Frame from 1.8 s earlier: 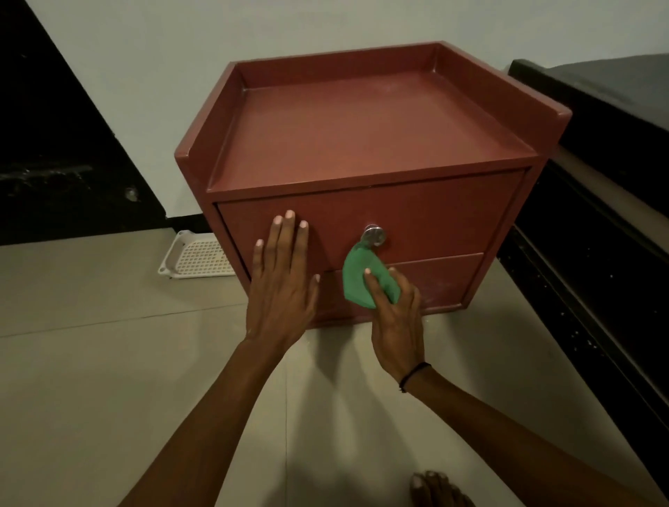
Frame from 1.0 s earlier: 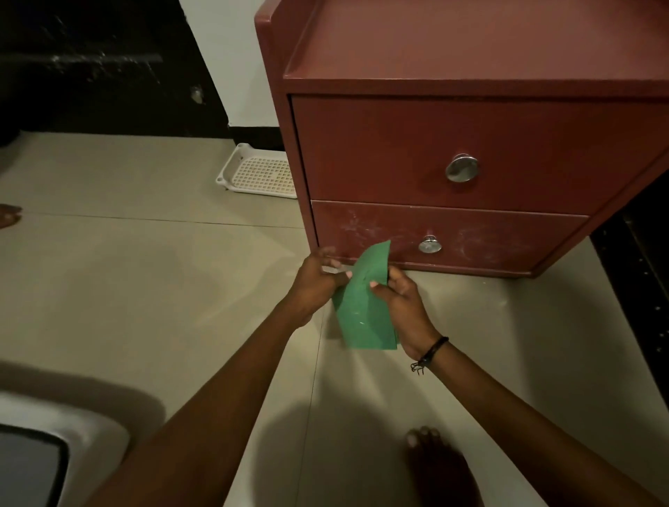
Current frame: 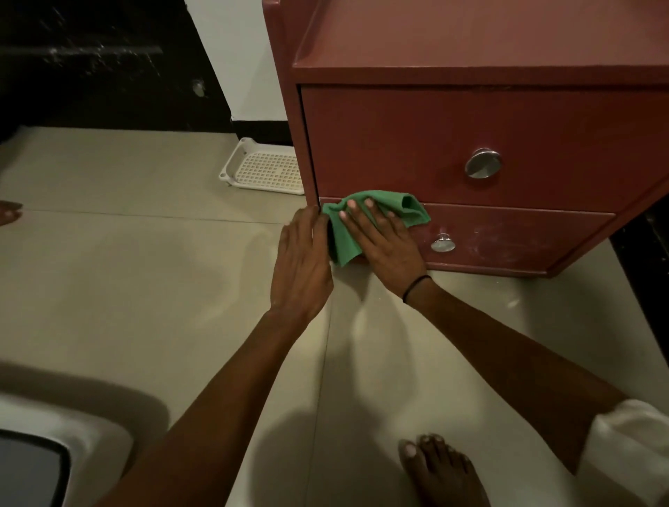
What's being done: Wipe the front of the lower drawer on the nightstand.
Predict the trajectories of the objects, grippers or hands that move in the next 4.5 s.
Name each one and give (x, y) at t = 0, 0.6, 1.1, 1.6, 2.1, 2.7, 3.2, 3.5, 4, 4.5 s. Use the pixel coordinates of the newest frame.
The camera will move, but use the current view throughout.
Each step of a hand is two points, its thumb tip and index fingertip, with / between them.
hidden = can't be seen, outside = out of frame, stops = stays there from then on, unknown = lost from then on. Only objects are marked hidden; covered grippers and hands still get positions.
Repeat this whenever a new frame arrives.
green cloth rag: (371, 217) (377, 225) (371, 223) (418, 257) (390, 260) (394, 241) (451, 225) (440, 246) (448, 240) (457, 237)
left hand: (314, 257)/(323, 216) (337, 250)/(339, 198) (338, 251)/(338, 198) (339, 251)/(336, 196) (336, 259)/(338, 202) (340, 255)/(339, 203) (353, 255)/(358, 196) (354, 255)/(357, 196) (365, 254)/(375, 197) (378, 245)/(384, 193)
right hand: (377, 231)/(349, 209) (367, 260)/(343, 237) (365, 260)/(342, 237) (432, 278)/(407, 251) (385, 280)/(400, 246) (395, 251)/(421, 243) (431, 254)/(446, 238) (453, 275)/(433, 236) (448, 245)/(447, 240) (427, 239)/(449, 230)

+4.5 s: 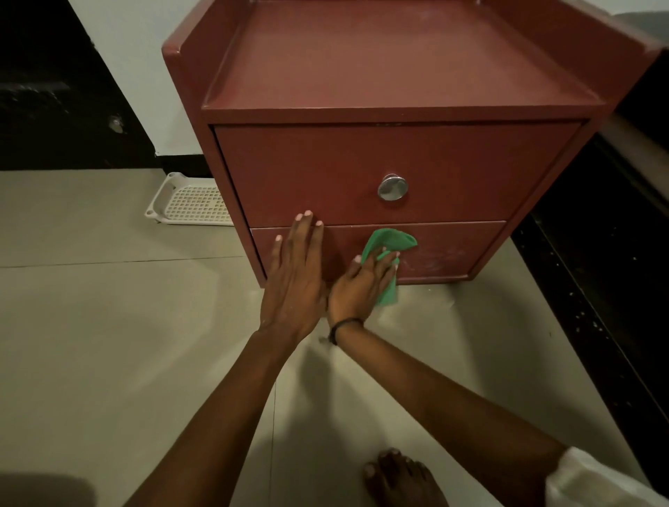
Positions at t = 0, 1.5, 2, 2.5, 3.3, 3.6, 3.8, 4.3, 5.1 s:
green cloth rag: (386, 254) (407, 253) (489, 255) (443, 277) (353, 236) (349, 281) (378, 251) (380, 265) (310, 236)
left hand: (311, 270)/(311, 220) (310, 280)/(313, 229) (308, 280)/(310, 228) (312, 282)/(318, 230) (298, 287)/(303, 236) (294, 287)/(298, 235) (293, 285)/(297, 233) (292, 278)/(297, 226) (250, 282)/(257, 236)
right hand: (359, 258)/(378, 248) (409, 253)/(391, 256) (389, 416)/(387, 413) (440, 272)/(449, 279) (372, 256)/(361, 241) (365, 282)/(354, 267) (396, 258)/(385, 238) (401, 270)/(393, 252) (337, 239)/(323, 224)

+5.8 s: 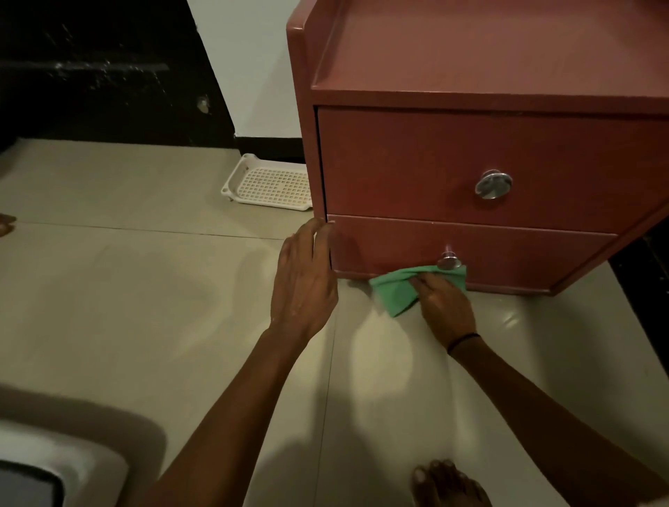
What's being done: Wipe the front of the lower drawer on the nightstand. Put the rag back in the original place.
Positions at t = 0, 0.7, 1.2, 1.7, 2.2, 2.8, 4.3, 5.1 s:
green cloth rag: (410, 285) (474, 287) (420, 267) (444, 252) (500, 288) (477, 220) (492, 43) (627, 36)
left hand: (318, 270)/(328, 228) (401, 273)/(419, 230) (391, 271)/(400, 229) (365, 274)/(376, 232) (389, 254)/(399, 207) (377, 238)/(383, 197) (396, 192)/(398, 166) (491, 43)/(517, 1)
right hand: (422, 299)/(414, 283) (489, 302)/(479, 282) (410, 283)/(396, 267) (461, 283)/(450, 257) (536, 282)/(527, 278) (437, 252)/(434, 227) (457, 52)/(442, 56) (594, 54)/(569, 35)

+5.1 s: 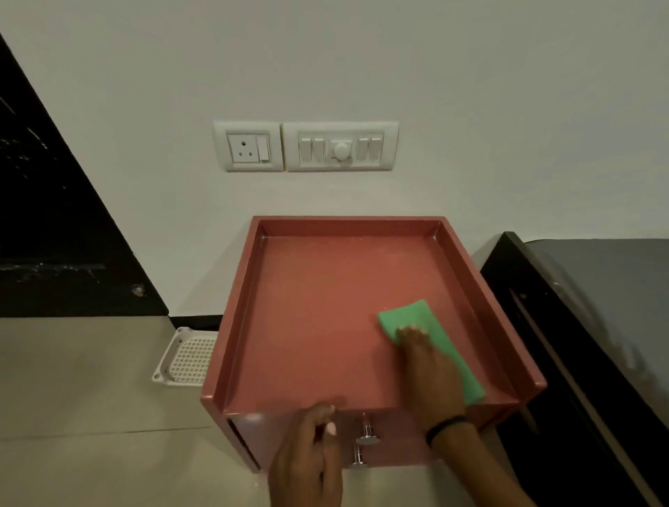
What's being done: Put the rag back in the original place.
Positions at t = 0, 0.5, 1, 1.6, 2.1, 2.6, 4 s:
green cloth rag: (429, 340) (410, 308) hidden hidden hidden outside (206, 347)
left hand: (330, 421)/(339, 410) (357, 305)/(341, 277) unknown
right hand: (412, 352)/(400, 328) (427, 266)/(394, 261) unknown

